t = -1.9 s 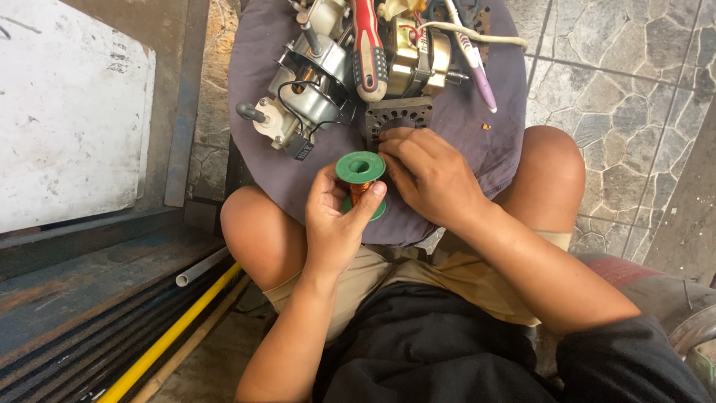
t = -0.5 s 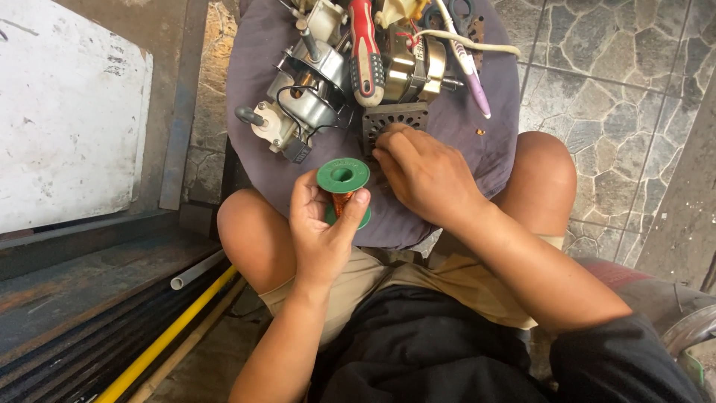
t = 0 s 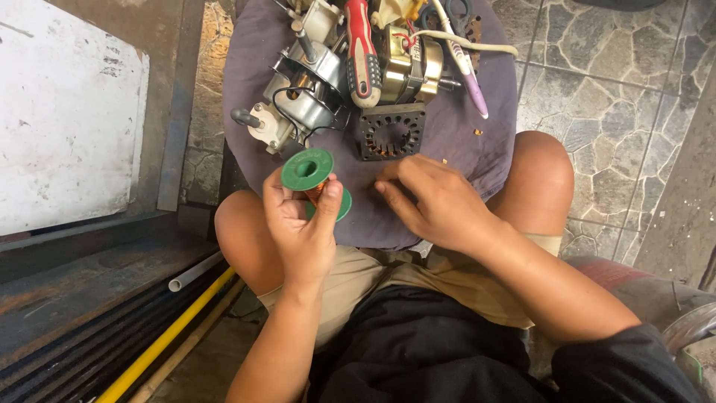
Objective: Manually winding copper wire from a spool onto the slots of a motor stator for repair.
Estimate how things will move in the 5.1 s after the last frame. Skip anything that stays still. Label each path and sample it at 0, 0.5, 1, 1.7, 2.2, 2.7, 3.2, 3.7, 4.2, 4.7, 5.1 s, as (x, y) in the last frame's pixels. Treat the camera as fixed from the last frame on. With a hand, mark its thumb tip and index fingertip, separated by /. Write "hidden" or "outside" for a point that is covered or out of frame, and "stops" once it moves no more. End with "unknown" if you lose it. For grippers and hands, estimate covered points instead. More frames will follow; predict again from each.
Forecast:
green spool of copper wire: (317, 186) (321, 187) (321, 186) (309, 188) (305, 190) (303, 189) (304, 186) (301, 187) (300, 186) (301, 187) (316, 176)
left hand: (339, 183)/(305, 164) (338, 184)/(309, 168) (336, 181)/(308, 167) (328, 184)/(300, 170) (325, 188)/(295, 174) (324, 185)/(293, 172) (316, 181)/(292, 165) (317, 183)/(290, 168) (316, 183)/(289, 167) (314, 181)/(293, 165) (322, 173)/(318, 154)
right hand: (383, 184)/(383, 180) (381, 151)/(383, 145) (388, 155)/(386, 156) (386, 154)/(390, 152) (385, 156)/(392, 157) (402, 180)/(409, 188) (396, 156)/(394, 143) (385, 157)/(388, 128) (398, 167)/(403, 163) (408, 184)/(410, 180) (400, 224)/(407, 223)

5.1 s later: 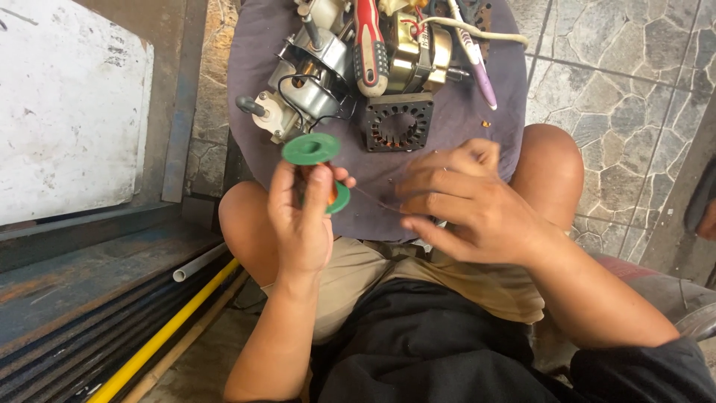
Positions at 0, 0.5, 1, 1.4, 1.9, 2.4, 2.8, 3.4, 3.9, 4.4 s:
green spool of copper wire: (318, 171) (364, 213) (350, 181) (359, 187) (354, 181) (345, 179) (345, 179) (334, 178) stops
left hand: (323, 168)/(320, 149) (385, 232)/(380, 202) (354, 177)/(348, 160) (354, 186)/(354, 163) (363, 186)/(350, 165) (353, 181)/(348, 157) (351, 177)/(344, 160) (342, 175)/(332, 159) stops
right hand: (401, 219)/(408, 218) (390, 166)/(401, 165) (385, 194)/(384, 192) (397, 166)/(389, 168) (396, 151)/(377, 142) (387, 151)/(380, 152) (394, 147)/(391, 142) (389, 171)/(394, 172) (387, 157)/(395, 164) (391, 172)/(405, 176)

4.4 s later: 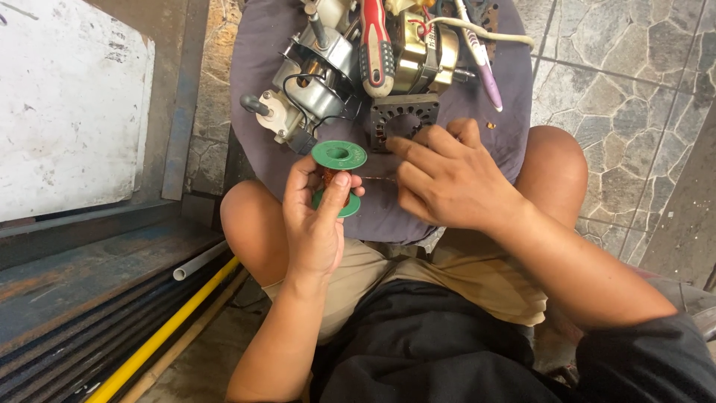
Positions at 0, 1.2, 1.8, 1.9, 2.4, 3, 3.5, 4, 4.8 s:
green spool of copper wire: (337, 177) (321, 175) (324, 175) (327, 176) (329, 167) (350, 179) (352, 181) (356, 181) (343, 190)
left hand: (347, 175)/(335, 157) (329, 173)/(317, 154) (333, 174)/(320, 154) (336, 174)/(325, 157) (335, 171)/(321, 143) (357, 177)/(352, 164) (356, 186)/(348, 165) (360, 177)/(354, 164) (345, 187)/(340, 170)
right hand: (399, 170)/(413, 175) (397, 170)/(417, 177) (397, 162)/(410, 159) (398, 156)/(408, 153) (394, 239)/(393, 231) (387, 205)/(378, 194) (404, 166)/(410, 164) (391, 148)/(398, 145) (394, 127)/(404, 140)

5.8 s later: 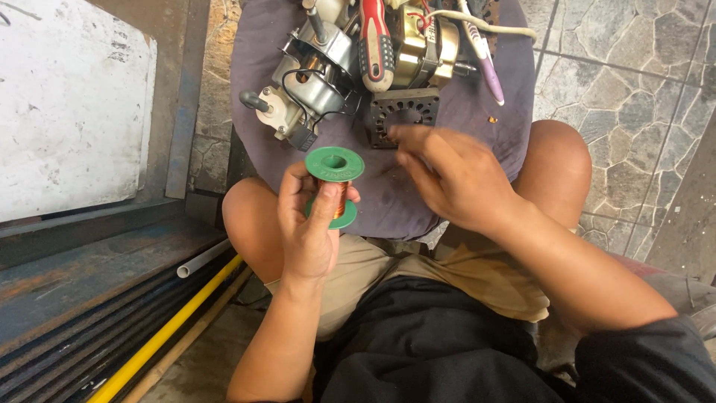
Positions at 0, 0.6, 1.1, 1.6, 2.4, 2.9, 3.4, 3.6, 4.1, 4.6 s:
green spool of copper wire: (332, 186) (334, 187) (331, 186) (327, 186) (323, 184) (310, 186) (310, 184) (312, 186) (316, 183) (318, 179)
left hand: (334, 183)/(328, 165) (333, 184)/(326, 166) (331, 184)/(324, 166) (327, 184)/(321, 166) (321, 180)/(313, 163) (305, 183)/(298, 165) (305, 181)/(298, 164) (307, 181)/(300, 164) (313, 178)/(306, 161) (317, 174)/(310, 159)
right hand: (398, 151)/(402, 149) (396, 148)/(399, 143) (410, 164)/(417, 165) (404, 156)/(418, 157) (412, 162)/(423, 162) (412, 161)/(428, 180) (395, 162)/(423, 170) (393, 165)/(420, 170) (388, 160)/(414, 164) (389, 161)/(415, 165)

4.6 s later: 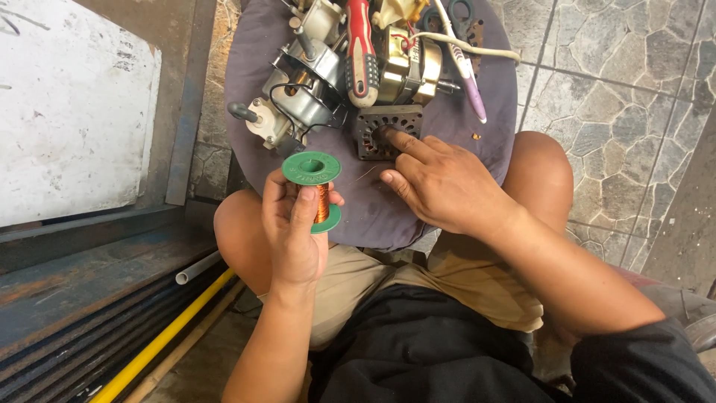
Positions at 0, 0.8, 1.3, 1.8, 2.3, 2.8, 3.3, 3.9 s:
green spool of copper wire: (313, 190) (302, 186) (315, 178) (338, 242) (353, 203) (345, 190) (347, 179) (366, 194)
left hand: (312, 185)/(306, 170) (304, 182)/(296, 168) (313, 173)/(308, 158) (350, 268)/(349, 231) (341, 182)/(346, 189) (364, 187)/(355, 179) (362, 181)/(339, 170) (351, 187)/(355, 158)
right hand: (382, 173)/(408, 177) (376, 172)/(402, 174) (389, 169)/(399, 173) (396, 187)/(404, 198) (393, 205)/(401, 214) (370, 181)/(382, 184) (387, 168)/(378, 157) (384, 168)/(384, 166)

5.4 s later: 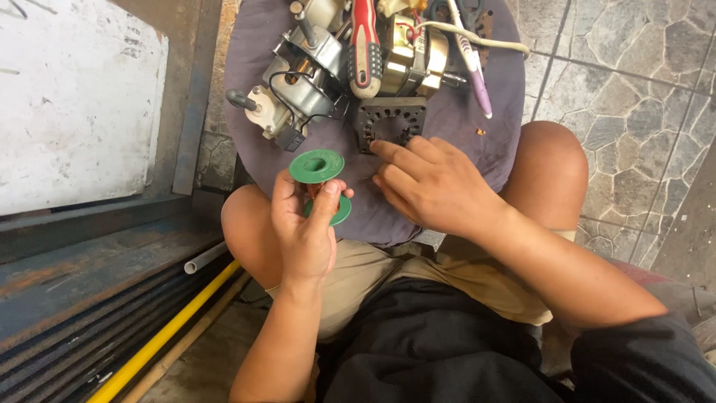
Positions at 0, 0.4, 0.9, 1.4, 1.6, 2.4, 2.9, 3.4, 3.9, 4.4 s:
green spool of copper wire: (322, 185) (331, 188) (319, 186) (316, 187) (317, 187) (297, 181) (304, 194) (310, 209) (323, 231) (299, 194)
left hand: (336, 182)/(321, 170) (347, 186)/(328, 170) (335, 184)/(317, 169) (333, 183)/(316, 170) (332, 185)/(315, 171) (308, 178)/(290, 167) (319, 192)/(301, 176) (311, 214)/(306, 186) (324, 254)/(327, 222) (279, 197)/(291, 176)
right hand: (375, 171)/(390, 173) (374, 154)/(385, 156) (378, 157)/(385, 160) (370, 149)/(380, 152) (376, 150)/(386, 153) (377, 190)/(384, 197) (376, 156)/(388, 158) (384, 164)/(391, 165) (379, 157)/(387, 158) (395, 240)/(396, 247)

